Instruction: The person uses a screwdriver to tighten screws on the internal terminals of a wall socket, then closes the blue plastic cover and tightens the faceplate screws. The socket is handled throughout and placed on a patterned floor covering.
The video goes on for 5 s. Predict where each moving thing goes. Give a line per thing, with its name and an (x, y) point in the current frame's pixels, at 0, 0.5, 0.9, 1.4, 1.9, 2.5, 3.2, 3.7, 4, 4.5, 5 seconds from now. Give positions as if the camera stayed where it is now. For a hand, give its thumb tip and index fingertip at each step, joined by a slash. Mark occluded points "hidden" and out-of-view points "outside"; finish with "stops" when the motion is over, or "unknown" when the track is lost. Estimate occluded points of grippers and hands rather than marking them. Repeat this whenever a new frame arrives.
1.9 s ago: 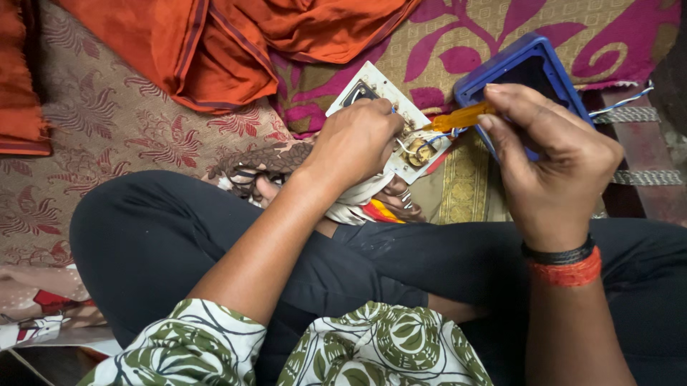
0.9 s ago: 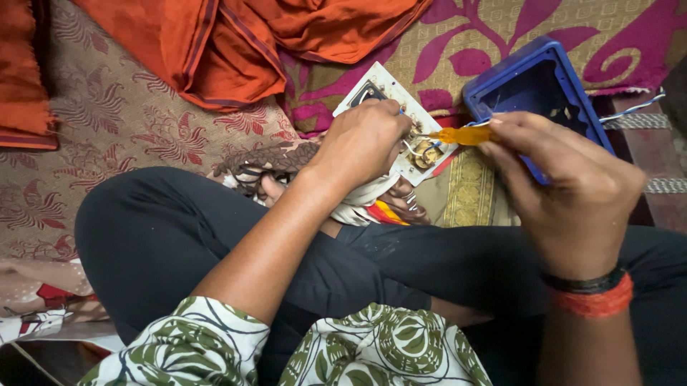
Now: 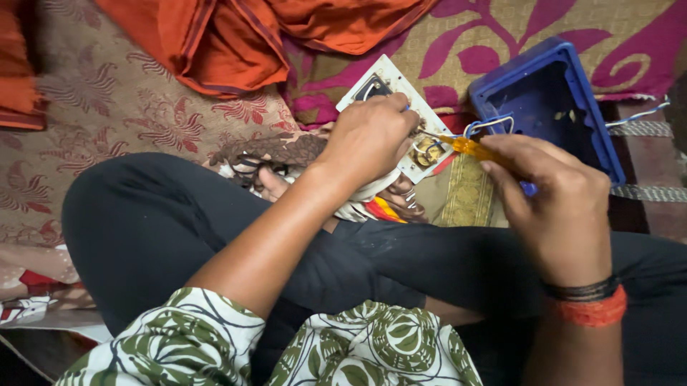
yellow tester screwdriver: (472, 149) (468, 152) (464, 152) (465, 152) (456, 149) (456, 144) (455, 143) (460, 148) stops
white socket faceplate: (399, 116) (397, 118) (397, 118) (397, 118) (397, 118) (397, 115) (389, 111) stops
left hand: (410, 140)/(405, 128) (404, 135)/(401, 129) (402, 138)/(399, 130) (404, 138)/(401, 130) (404, 139)/(405, 129) (409, 140)/(402, 127) (428, 137)/(434, 130) (429, 141)/(430, 136) (428, 142)/(428, 136) (431, 144)/(434, 131) (442, 146)/(441, 126)
right hand: (488, 160)/(492, 137) (490, 168)/(492, 145) (480, 164)/(483, 144) (482, 163)/(484, 143) (453, 156)/(472, 136) (455, 147)/(474, 141) (465, 138)/(485, 134) (481, 170)/(485, 121) (464, 166)/(481, 141) (461, 172)/(477, 126) (457, 162)/(494, 136)

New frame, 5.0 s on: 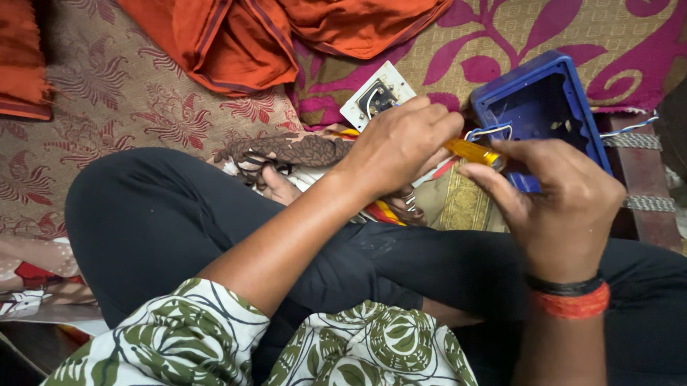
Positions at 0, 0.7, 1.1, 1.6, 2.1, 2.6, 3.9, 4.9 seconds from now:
yellow tester screwdriver: (470, 151) (430, 97) (427, 101) (420, 106) (420, 107) (447, 135) (452, 144) (473, 136)
white socket faceplate: (395, 110) (419, 133) (417, 133) (416, 133) (416, 132) (403, 111) (406, 111) (409, 121)
left hand: (448, 150)/(449, 129) (436, 119)/(424, 106) (434, 120)/(420, 109) (434, 121)/(424, 86) (434, 120)/(423, 98) (445, 144)/(440, 115) (440, 144)/(444, 125) (425, 134)/(446, 104)
right hand: (465, 165)/(504, 141) (460, 170)/(466, 138) (443, 181)/(447, 145) (443, 182)/(448, 147) (443, 182)/(448, 145) (456, 162)/(468, 119) (462, 154)/(470, 138) (503, 141)/(516, 117)

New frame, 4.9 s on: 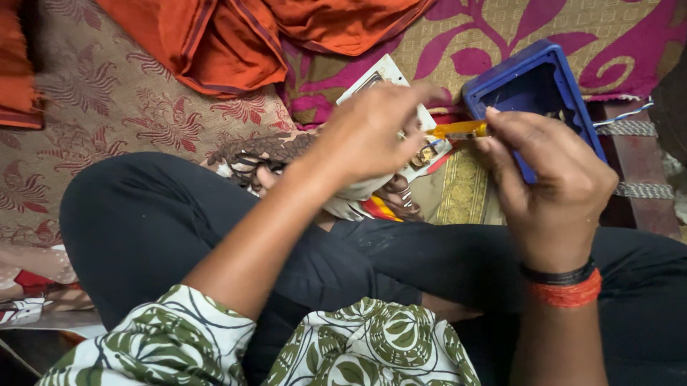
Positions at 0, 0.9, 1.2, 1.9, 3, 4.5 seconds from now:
yellow tester screwdriver: (455, 131) (459, 130) (458, 132) (453, 134) (450, 138) (441, 144)
left hand: (412, 131)/(432, 100) (390, 101)/(387, 79) (388, 105)/(391, 82) (394, 127)/(390, 124) (394, 125)/(394, 120) (403, 131)/(401, 130)
right hand: (485, 135)/(496, 109) (501, 130)/(512, 115) (497, 137)/(510, 118) (487, 138)/(504, 119) (480, 143)/(496, 128) (472, 150)/(489, 133)

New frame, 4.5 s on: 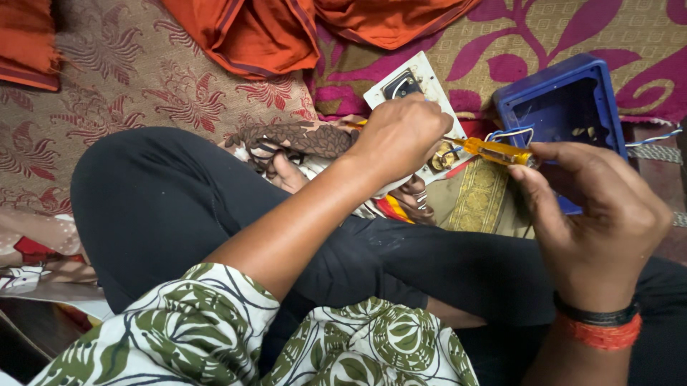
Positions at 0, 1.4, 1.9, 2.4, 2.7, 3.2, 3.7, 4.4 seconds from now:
yellow tester screwdriver: (489, 150) (485, 163) (485, 164) (486, 164) (481, 161) (480, 158) (481, 157) (505, 157)
left hand: (437, 132)/(434, 132) (421, 137)/(418, 138) stops
right hand: (521, 160)/(543, 144) (496, 178)/(510, 155) (496, 176)/(509, 155) (496, 178)/(510, 155) (488, 174)/(505, 152) (485, 166)/(507, 158) (485, 163)/(509, 161) (534, 170)/(548, 159)

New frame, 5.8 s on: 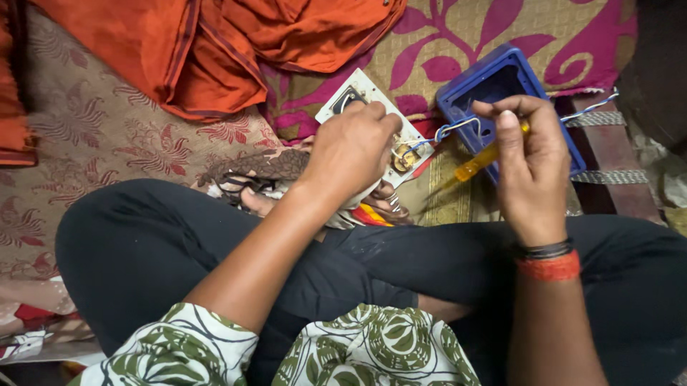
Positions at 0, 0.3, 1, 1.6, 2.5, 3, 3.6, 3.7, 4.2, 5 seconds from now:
yellow tester screwdriver: (477, 163) (485, 166) (487, 166) (482, 164) (535, 188) hidden hidden hidden (612, 137) (599, 97)
blue plastic socket box: (507, 107) (507, 107) (507, 107) (507, 107) (495, 117) (460, 137) (479, 127) (479, 127) (490, 125) (470, 157)
blue and white twisted wire: (588, 108) (588, 108) (588, 108) (588, 108) (602, 102) (597, 98) (605, 94) (603, 95) (590, 103) (549, 96)
left hand: (385, 145)/(387, 133) (388, 151)/(402, 132) (395, 154)/(398, 144) (399, 152)/(398, 146) (427, 153)/(422, 144) (424, 157)/(429, 121) (427, 160)/(430, 147) (440, 156)/(430, 147) (441, 158)/(444, 126) (438, 146)/(432, 143)
right hand: (508, 117)/(499, 113) (524, 115)/(519, 128) (499, 168)/(516, 149) (495, 165)/(511, 146) (516, 150)/(539, 130) (450, 207)/(445, 161) (453, 194)/(472, 152) (452, 193)/(469, 154) (574, 137)/(604, 99) (563, 94)/(578, 91)

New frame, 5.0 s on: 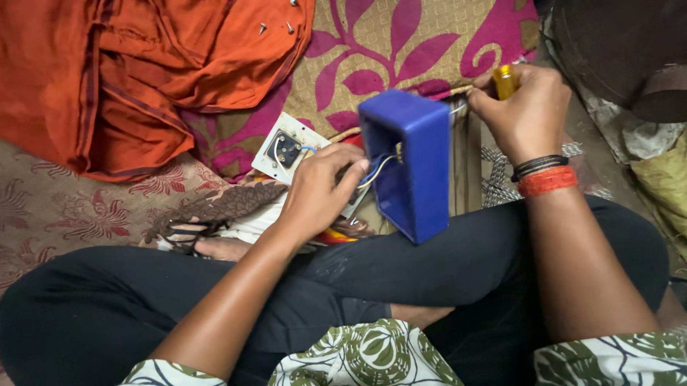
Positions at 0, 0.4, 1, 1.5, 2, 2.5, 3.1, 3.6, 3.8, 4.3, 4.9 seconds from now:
yellow tester screwdriver: (505, 84) (503, 97) (430, 148) (423, 145) hidden hidden hidden hidden hidden hidden hidden
white socket faceplate: (310, 161) (310, 169) (320, 168) (334, 154) (346, 162) (325, 164) (322, 137) (323, 138) (323, 140) (345, 143) (407, 159)
blue plastic socket box: (405, 163) (421, 157) (399, 166) (395, 163) (395, 156) (399, 157) (398, 147) (387, 144) (392, 143) (402, 143) (406, 158)
blue and white twisted wire: (459, 92) (473, 92) (488, 97) (488, 97) (488, 97) (488, 97) (488, 97) (488, 97) (488, 97) hidden hidden
left hand: (365, 163)/(362, 160) (332, 146)/(334, 129) (300, 170)/(278, 114) (323, 156)/(325, 144) (358, 181)/(329, 114) (316, 141)/(324, 98) (340, 170)/(299, 105) (347, 178)/(308, 109) (340, 182)/(308, 110) (351, 199)/(328, 111) (375, 181)/(307, 94)
right hand: (472, 87)/(485, 82) (477, 99)/(484, 89) (397, 170)/(403, 108) (396, 161)/(403, 107) (399, 137)/(397, 112) (430, 129)/(403, 126) (414, 150)/(381, 136) (407, 163)/(379, 122) (412, 162)/(379, 126) (439, 153)/(391, 112) (472, 142)/(423, 113)

